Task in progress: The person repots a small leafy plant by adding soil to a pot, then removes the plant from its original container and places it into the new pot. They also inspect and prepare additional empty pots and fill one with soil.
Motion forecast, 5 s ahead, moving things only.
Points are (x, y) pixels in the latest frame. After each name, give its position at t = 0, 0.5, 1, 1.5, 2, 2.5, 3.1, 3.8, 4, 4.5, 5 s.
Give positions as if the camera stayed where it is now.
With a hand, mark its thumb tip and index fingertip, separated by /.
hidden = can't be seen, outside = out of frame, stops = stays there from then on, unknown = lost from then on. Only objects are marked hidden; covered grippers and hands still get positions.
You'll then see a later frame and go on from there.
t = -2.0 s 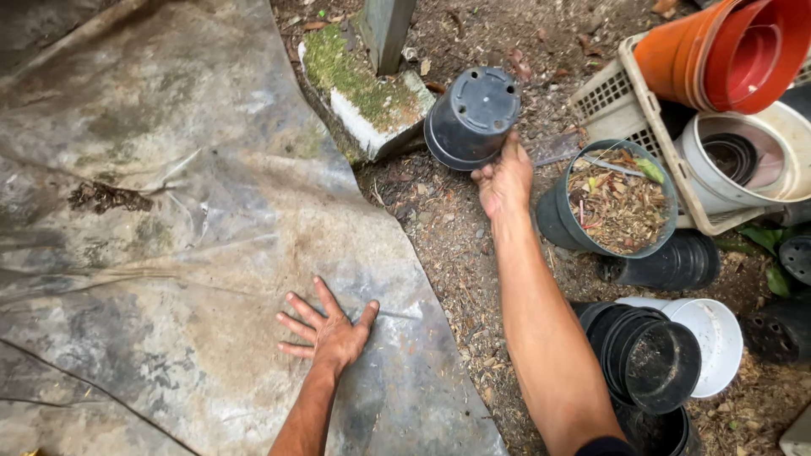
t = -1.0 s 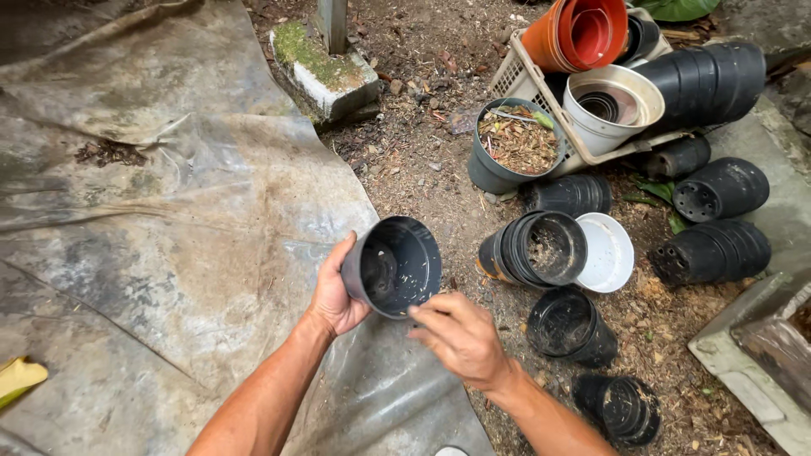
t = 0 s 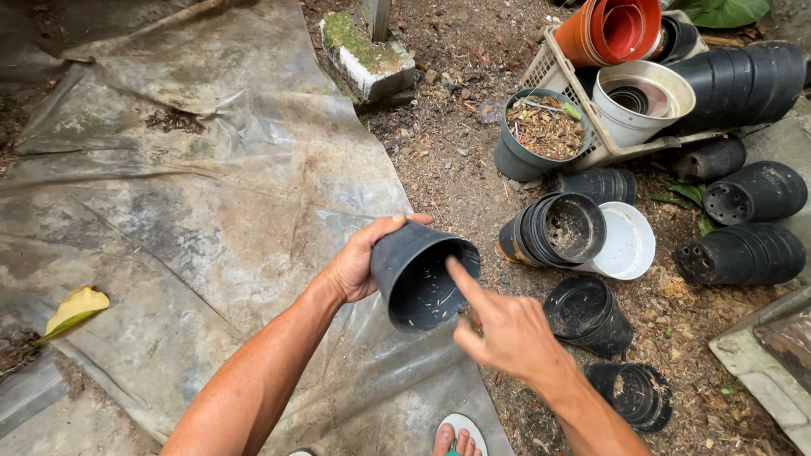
small dark grey plastic pot: (422, 275) (433, 270) (422, 258) (424, 266) (407, 248) (416, 257) (414, 270) (424, 282) (425, 291) (429, 299) (430, 284)
left hand: (399, 215)/(430, 220) (415, 220)/(434, 221) (390, 204)/(418, 208) (410, 219)/(422, 221) (371, 199)/(403, 201) (388, 208)/(412, 206) (396, 223)/(414, 248) (412, 242)/(428, 273) (416, 250)/(429, 279) (413, 249)/(438, 275) (414, 238)/(428, 273)
right hand: (472, 315)/(459, 259) (427, 353)/(419, 304) (496, 295)/(497, 277) (415, 320)/(417, 297) (482, 287)/(482, 284) (429, 322)/(422, 296) (473, 274)/(450, 250) (455, 264)/(461, 271) (458, 268)/(456, 252) (459, 264)/(456, 251) (459, 254)/(462, 233)

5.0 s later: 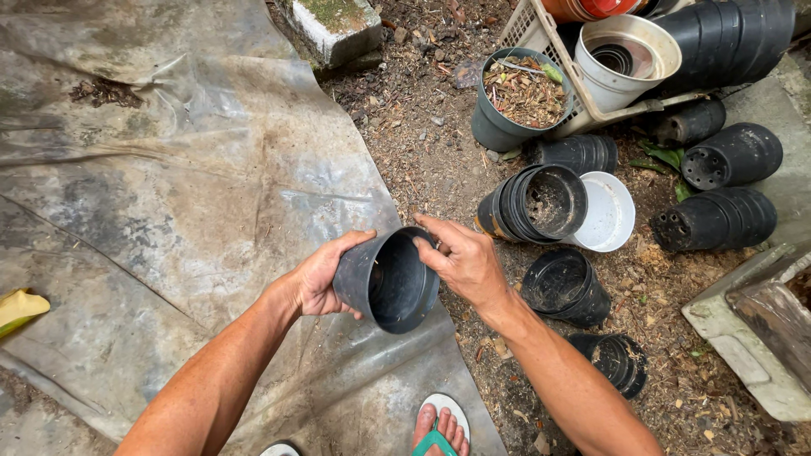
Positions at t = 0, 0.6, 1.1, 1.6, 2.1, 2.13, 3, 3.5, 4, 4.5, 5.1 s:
small dark grey plastic pot: (388, 279) (392, 265) (401, 289) (395, 287) (389, 275) (389, 275) (393, 263) (396, 249) (386, 242) (393, 244) (398, 242)
left hand: (369, 230)/(385, 266) (368, 221)/(392, 251) (385, 243)/(400, 286) (376, 242)/(392, 283) (370, 222)/(393, 243) (370, 221)/(394, 240) (369, 216)/(391, 213) (363, 205)/(385, 196) (361, 203)/(373, 201) (381, 226)/(373, 196) (385, 237)/(367, 202)
right hand: (417, 246)/(419, 224) (427, 244)/(434, 226) (425, 237)/(432, 224) (417, 252)/(424, 225) (420, 264)/(420, 251) (419, 268)/(418, 254) (417, 268)/(417, 253) (418, 286)/(419, 281) (403, 319)/(400, 283) (466, 253)/(446, 246) (413, 267)/(448, 226)

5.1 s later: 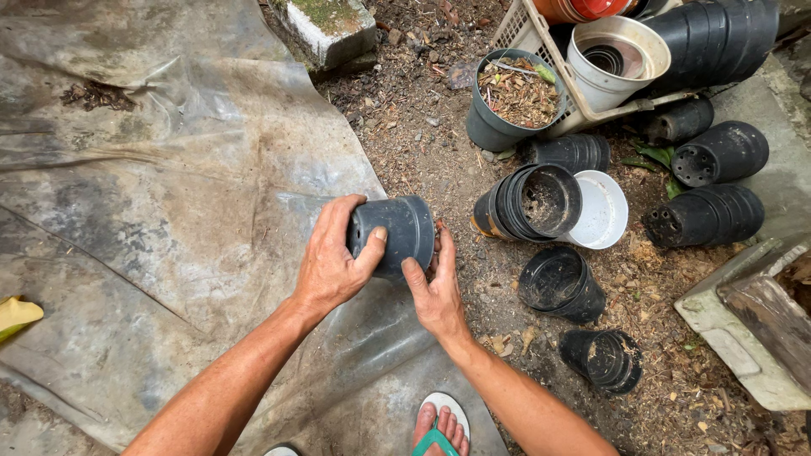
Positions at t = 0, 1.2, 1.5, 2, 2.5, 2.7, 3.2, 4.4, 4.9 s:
small dark grey plastic pot: (393, 237) (415, 269) (420, 293) (414, 257) (417, 263) (415, 252) (424, 276) (311, 255) (223, 381)
left hand: (380, 232)/(361, 198) (421, 278)/(385, 231) (425, 330)/(423, 268) (425, 269)/(382, 226) (430, 287)/(388, 229) (429, 269)/(380, 225) (427, 312)/(414, 244) (271, 248)/(293, 243) (89, 414)/(173, 390)
right hand: (408, 262)/(442, 221) (441, 246)/(458, 219) (424, 241)/(427, 221) (441, 239)/(461, 212) (438, 225)/(447, 208) (440, 236)/(466, 213) (431, 227)/(433, 212) (416, 196)/(423, 191) (276, 270)/(273, 269)

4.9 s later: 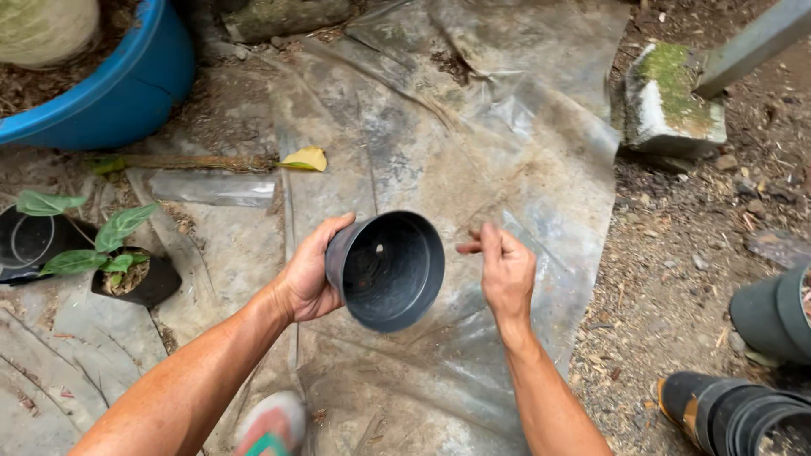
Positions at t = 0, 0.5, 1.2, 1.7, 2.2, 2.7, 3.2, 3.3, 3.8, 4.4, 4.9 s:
small dark grey plastic pot: (387, 270) (299, 307) outside outside outside outside outside stops
left hand: (347, 213)/(384, 239) (241, 254)/(289, 278) outside outside outside outside outside outside outside outside outside
right hand: (481, 229)/(475, 230) (333, 320)/(332, 282) outside outside outside outside outside outside outside outside outside

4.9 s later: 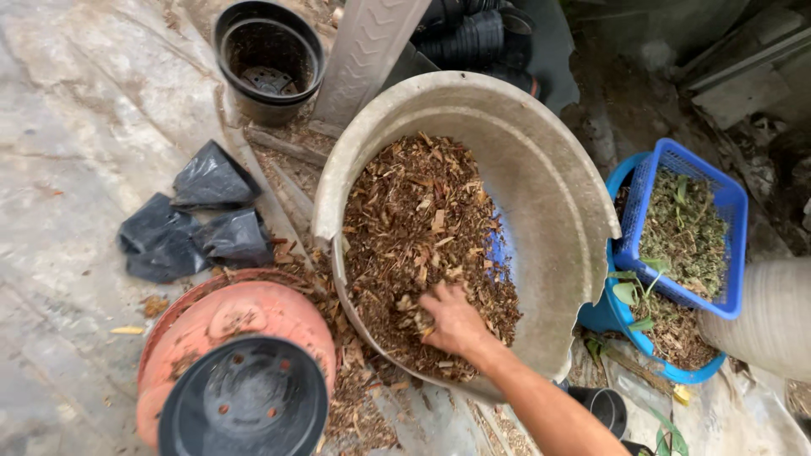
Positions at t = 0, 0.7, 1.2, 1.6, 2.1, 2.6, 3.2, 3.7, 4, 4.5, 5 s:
handful of bark potting mix: hidden hidden hidden hidden hidden hidden hidden (466, 276) (459, 274) (188, 450) outside
left hand: (238, 436)/(213, 436) outside (475, 398)/(449, 351) (387, 256)/(347, 250) (392, 252)/(347, 245) (415, 260)/(397, 257) (478, 304)/(450, 253) outside/(226, 429) outside/(138, 443) outside/(77, 437) outside/(131, 421)
right hand: (425, 340)/(424, 304) (387, 268)/(392, 187) (440, 305)/(431, 255) (404, 308)/(394, 256) (474, 240)/(484, 227) (446, 273)/(443, 244) (429, 315)/(422, 278) (457, 293)/(460, 263) (448, 302)/(441, 269) outside/(147, 440) outside/(164, 433)

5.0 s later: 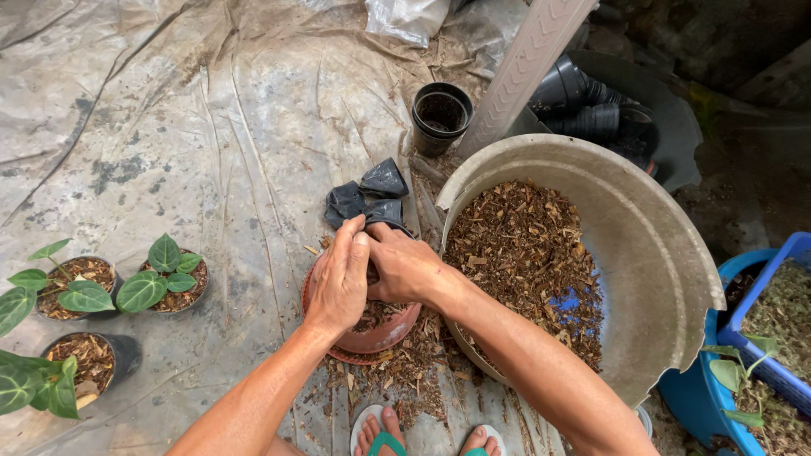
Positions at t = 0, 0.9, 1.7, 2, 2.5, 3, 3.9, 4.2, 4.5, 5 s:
handful of bark potting mix: (373, 269) (395, 266) hidden hidden hidden hidden hidden hidden hidden hidden
handful of bark potting mix: hidden hidden hidden hidden hidden (532, 294) (399, 215) (391, 233) (435, 210) hidden
left hand: (360, 236)/(359, 217) (373, 266)/(383, 248) (393, 274)/(387, 261) (392, 275)/(393, 254) (389, 270)/(390, 246) (387, 277)/(383, 267) (391, 282)/(384, 275) (365, 281)/(362, 280) (367, 275)/(353, 276) (366, 271)/(370, 247)
right hand: (366, 290)/(360, 243) (435, 281)/(429, 269) (405, 273)/(394, 264) (480, 238)/(477, 226) (500, 317)/(510, 288) (530, 293)/(539, 277) (400, 204)/(398, 182) (393, 224)/(393, 207) (439, 213)/(447, 196) (507, 277)/(520, 255)

